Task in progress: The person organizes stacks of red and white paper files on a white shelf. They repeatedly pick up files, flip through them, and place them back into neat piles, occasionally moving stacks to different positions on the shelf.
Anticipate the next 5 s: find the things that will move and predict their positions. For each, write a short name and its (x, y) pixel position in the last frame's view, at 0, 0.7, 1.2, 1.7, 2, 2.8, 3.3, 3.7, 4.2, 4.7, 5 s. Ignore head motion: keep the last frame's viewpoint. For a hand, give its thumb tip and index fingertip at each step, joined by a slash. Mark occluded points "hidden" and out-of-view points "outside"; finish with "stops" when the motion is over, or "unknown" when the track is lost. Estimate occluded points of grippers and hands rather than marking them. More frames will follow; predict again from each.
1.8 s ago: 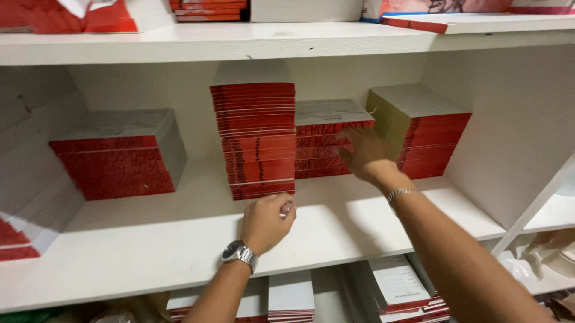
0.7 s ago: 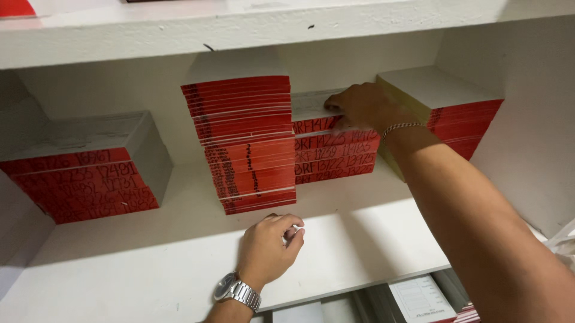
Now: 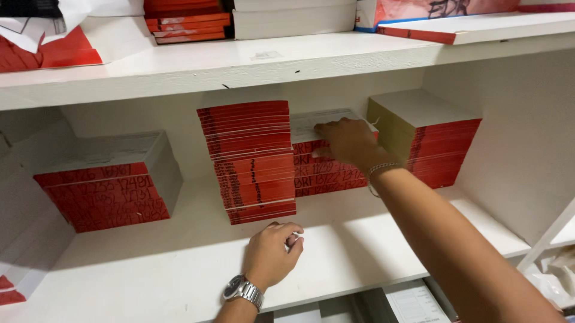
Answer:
red-spined form pad 14721-14970: (323, 130) (329, 131) (330, 132) (327, 131) (327, 128) (358, 147) (390, 214) (236, 253) (90, 165) (88, 158) (83, 156)
left hand: (297, 242)/(303, 236) (299, 243)/(304, 236) (299, 242)/(303, 236) (302, 243)/(305, 236) (300, 244)/(304, 236) (352, 146)/(352, 163) (372, 227)/(384, 209) (196, 282)/(203, 243) (67, 177)/(75, 179) (96, 183)/(86, 148) (70, 154)/(28, 180)
right hand: (312, 155)/(317, 130) (322, 152)/(324, 137) (365, 155)/(355, 126) (344, 152)/(342, 127) (345, 144)/(354, 133) (385, 167)/(399, 132) (496, 228)/(426, 202) (321, 231)/(301, 227) (219, 275)/(215, 257) (225, 273)/(220, 259) (224, 274)/(219, 260)

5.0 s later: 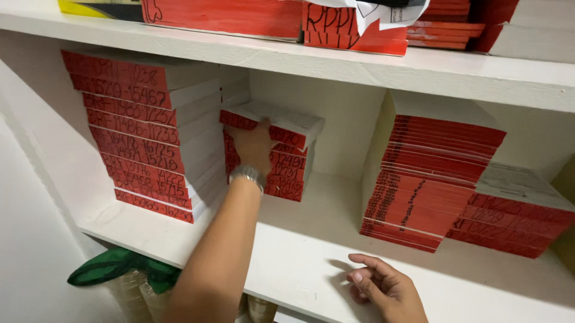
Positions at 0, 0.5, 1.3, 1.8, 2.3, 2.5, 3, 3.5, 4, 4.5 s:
left hand: (267, 119)/(226, 130) (267, 129)/(272, 100) (279, 123)/(240, 106) (278, 118)/(237, 104) (303, 137)/(256, 114) (302, 150)/(294, 130) (297, 141)/(296, 124) (307, 144)/(293, 128) (305, 161)/(294, 125) (333, 177)/(322, 147)
right hand: (356, 276)/(349, 259) (352, 276)/(345, 261) (349, 278)/(342, 265) (346, 280)/(339, 266) (346, 283)/(339, 267) (345, 284)/(339, 269) (346, 284)/(340, 268) (346, 286)/(340, 271) (347, 289)/(340, 274) outside/(424, 301)

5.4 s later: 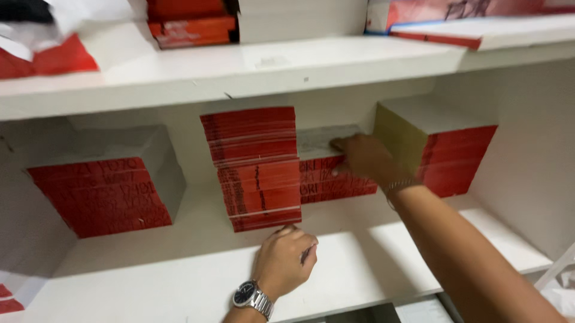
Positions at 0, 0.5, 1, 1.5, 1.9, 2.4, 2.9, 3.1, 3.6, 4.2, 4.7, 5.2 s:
red-spined form pad 14223-14475: (331, 147) (330, 147) (349, 158) (365, 194) (376, 214) (201, 237) (92, 146) (82, 137) (90, 139) (84, 140) (92, 139) (92, 139)
left hand: (312, 248)/(312, 251) (310, 247)/(312, 249) (321, 241)/(314, 233) (367, 199)/(363, 197) (344, 221)/(345, 205) (186, 273)/(162, 239) (80, 149)/(72, 155) (81, 133)/(81, 143) (86, 129)/(72, 158) (120, 154)/(72, 143) (119, 161)/(73, 145) (179, 218)/(165, 198)
right hand: (334, 175)/(332, 143) (333, 169)/(327, 145) (357, 187)/(354, 166) (377, 228)/(380, 205) (464, 252)/(414, 227) (273, 274)/(266, 231) (240, 280)/(235, 261) (243, 274)/(237, 259) (243, 276)/(237, 261) (242, 279)/(236, 262) (237, 288)/(232, 270) (272, 257)/(271, 243)

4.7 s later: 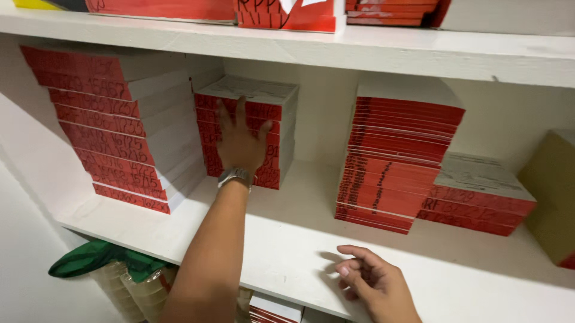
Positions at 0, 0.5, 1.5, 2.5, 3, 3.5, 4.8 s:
red-spined form pad 11239-11485: (481, 181) (481, 181) (471, 179) (473, 176) (484, 189) (492, 200) (330, 246)
left hand: (270, 120)/(241, 97) (308, 185)/(299, 163) (427, 267)/(414, 273) (426, 266)/(415, 270) (427, 266)/(419, 270) (428, 263)/(426, 262) (292, 260)/(291, 231)
right hand: (342, 270)/(338, 251) (395, 256)/(392, 242) (450, 204)/(458, 170) (466, 193)/(458, 174) (488, 214)/(484, 200) (507, 227)/(491, 202) (388, 295)/(374, 266)

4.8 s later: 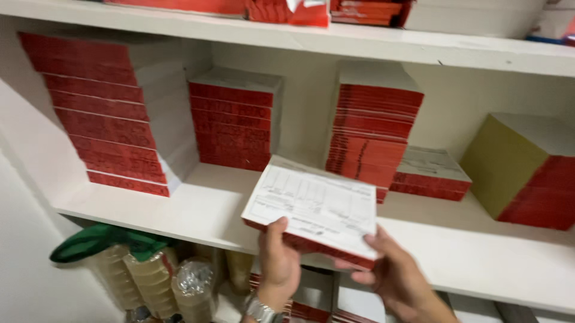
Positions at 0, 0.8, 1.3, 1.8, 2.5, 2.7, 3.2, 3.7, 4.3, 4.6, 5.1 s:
red-spined form pad 11239-11485: (314, 209) (259, 85) (234, 73) (238, 73) (238, 73) (232, 75) stops
red-spined form pad 13722-13975: (429, 168) (429, 168) (429, 168) (429, 168) (429, 168) (429, 168) (429, 168) (436, 162) (435, 164) (436, 163) (448, 175)
left hand: (284, 220)/(281, 199) (237, 210)/(234, 194) (238, 209)/(234, 193) (238, 209)/(233, 194) (239, 210)/(234, 198) (238, 209)/(233, 200) (328, 219)/(323, 212) (420, 183)/(416, 185) (427, 191)/(422, 167) (430, 182)/(424, 169) (460, 200)/(449, 195)
right hand: (363, 239)/(351, 222) (282, 87)/(288, 87) (261, 68)/(264, 95) (254, 80)/(273, 72) (251, 96)/(277, 67) (278, 155)/(297, 148) (441, 231)/(442, 224) (438, 227)/(437, 224) (441, 225)/(439, 226) (441, 225)/(438, 225) (451, 214)/(460, 219)

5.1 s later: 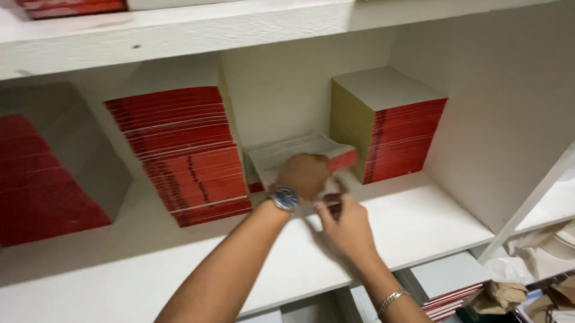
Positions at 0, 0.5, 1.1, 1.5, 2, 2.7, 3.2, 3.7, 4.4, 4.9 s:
red-spined form pad 13722-13975: (301, 159) (317, 182) (320, 232) (153, 286) (33, 310) outside outside outside outside outside
left hand: (328, 177)/(319, 174) (331, 218)/(328, 197) (263, 286)/(200, 249) outside outside (27, 304)/(30, 286) outside outside outside outside
right hand: (314, 201)/(327, 199) (350, 186)/(351, 194) (362, 242)/(359, 247) (220, 299)/(225, 262) outside/(111, 279) outside/(3, 118) outside/(7, 136) outside outside/(31, 74) outside/(10, 107)

